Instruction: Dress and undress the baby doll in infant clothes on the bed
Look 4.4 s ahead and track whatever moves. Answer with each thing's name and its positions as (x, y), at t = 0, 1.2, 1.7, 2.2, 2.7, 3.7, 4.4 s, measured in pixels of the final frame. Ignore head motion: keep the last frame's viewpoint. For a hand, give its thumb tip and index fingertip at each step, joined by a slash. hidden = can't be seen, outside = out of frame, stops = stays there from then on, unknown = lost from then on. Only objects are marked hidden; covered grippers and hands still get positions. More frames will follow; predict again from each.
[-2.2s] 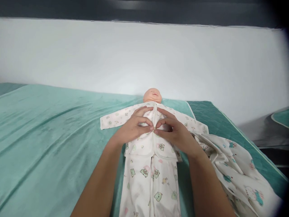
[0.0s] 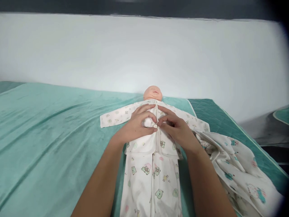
white printed baby shirt: (154, 133) (144, 125) (135, 125) (129, 126) (127, 130) (127, 127) (129, 131)
left hand: (157, 129)/(157, 125) (138, 106)/(136, 108) (134, 105)/(130, 104) (129, 108)/(129, 106) (130, 109)/(135, 104) (123, 110)/(129, 105) (120, 110)/(128, 105)
right hand: (159, 122)/(158, 126) (173, 111)/(175, 114) (171, 112)/(172, 107) (172, 112)/(171, 110) (171, 115)/(169, 105) (137, 109)/(134, 105) (133, 111)/(133, 109)

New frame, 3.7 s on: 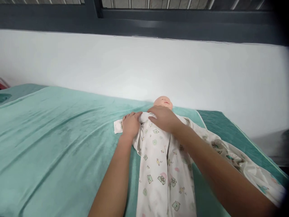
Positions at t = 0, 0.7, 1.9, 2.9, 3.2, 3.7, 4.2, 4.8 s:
baby doll: (162, 105) (165, 108) (164, 109) (174, 106) (169, 106) (165, 105) (163, 104) (162, 104)
white printed baby shirt: (139, 134) (141, 137) (142, 137) (198, 140) (197, 140) (197, 140) (197, 139) (134, 134)
left hand: (137, 117)/(142, 113) (135, 116)/(141, 113) (140, 120)/(141, 112) (183, 118)/(183, 115) (185, 127)/(186, 124) (183, 126)/(185, 122) (184, 120)/(184, 117) (181, 121)/(183, 116)
right hand: (152, 117)/(148, 113) (147, 118)/(146, 116) (171, 113)/(166, 109) (194, 122)/(190, 121) (193, 122)/(190, 121) (199, 123)/(193, 124) (201, 122)/(195, 122) (207, 124)/(204, 119)

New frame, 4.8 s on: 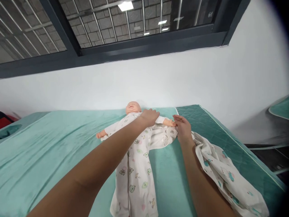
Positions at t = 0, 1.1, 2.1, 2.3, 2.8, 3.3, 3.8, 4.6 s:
baby doll: (134, 111) (127, 127) stops
white printed baby pants: (135, 166) (135, 164) (133, 168) (134, 169) (134, 170) (133, 170) (133, 170) (134, 173)
left hand: (154, 121)/(157, 117) (128, 124)/(130, 126) (125, 128)/(128, 130) (127, 127)/(129, 132) (127, 126)/(127, 133) (127, 126)/(125, 134) (127, 127)/(125, 134) (126, 129)/(121, 139)
right hand: (176, 120)/(174, 116) (145, 130)/(144, 123) (149, 127)/(150, 133) (142, 132)/(144, 133) (140, 135)/(142, 132) (141, 133)/(141, 125) (141, 134)/(141, 130) (150, 133)/(154, 139)

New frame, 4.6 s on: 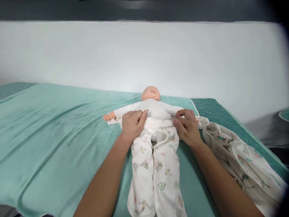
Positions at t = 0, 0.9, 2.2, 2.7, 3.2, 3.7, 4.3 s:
white printed baby pants: (155, 164) (155, 173) (155, 174) (156, 179) (156, 182) (157, 181) (156, 178)
left hand: (146, 112)/(138, 124) (134, 126)/(128, 140) (142, 139)/(140, 136) (144, 144)/(140, 150) (136, 140)/(130, 153) (135, 141)/(134, 149) (136, 142)/(137, 135)
right hand: (174, 120)/(177, 128) (173, 127)/(179, 138) (163, 149)/(168, 134) (159, 150)/(169, 146) (163, 151)/(171, 154) (168, 152)/(173, 149) (168, 161)/(171, 141)

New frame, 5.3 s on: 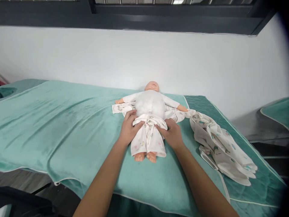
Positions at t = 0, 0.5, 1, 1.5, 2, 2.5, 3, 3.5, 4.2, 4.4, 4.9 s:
white printed baby pants: (149, 134) (149, 136) (148, 137) (149, 135) (150, 132) (150, 134) (149, 136) (150, 138) (147, 157) (145, 180) hidden
left hand: (143, 121)/(140, 122) (141, 130)/(138, 130) (139, 127)/(137, 128) (141, 129)/(140, 123) (145, 131)/(143, 122) (142, 129)/(139, 124) (141, 138)/(138, 138) (147, 159)/(141, 134) (138, 166)/(134, 159) (129, 188)/(137, 165) unknown
right hand: (156, 124)/(166, 130) (158, 127)/(162, 129) (154, 135)/(157, 132) (155, 135)/(157, 130) (159, 131)/(160, 128) (155, 136)/(156, 131) (159, 133)/(160, 131) (157, 139)/(159, 136) (159, 164)/(159, 153) (165, 190)/(154, 161) unknown

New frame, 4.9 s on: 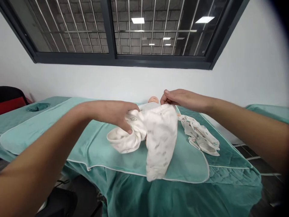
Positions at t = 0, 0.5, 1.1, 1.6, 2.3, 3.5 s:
baby doll: (152, 105) (152, 105) (151, 115) (153, 112) (114, 111) (114, 106)
white printed baby shirt: (178, 116) (178, 116) (178, 116) (178, 116) (178, 116) (153, 122)
white printed baby pants: (151, 131) (138, 121) (134, 138) (132, 127) (132, 127) (142, 133)
left hand: (132, 130)/(137, 119) (134, 97)/(130, 92) (135, 122)/(134, 117) (149, 110)/(149, 113) (108, 108)/(109, 111) (147, 120)/(149, 114)
right hand: (163, 97)/(165, 107) (144, 95)/(146, 100) (147, 111)/(147, 105) (154, 101)/(160, 101) (119, 100)/(124, 99) (150, 118)/(147, 121)

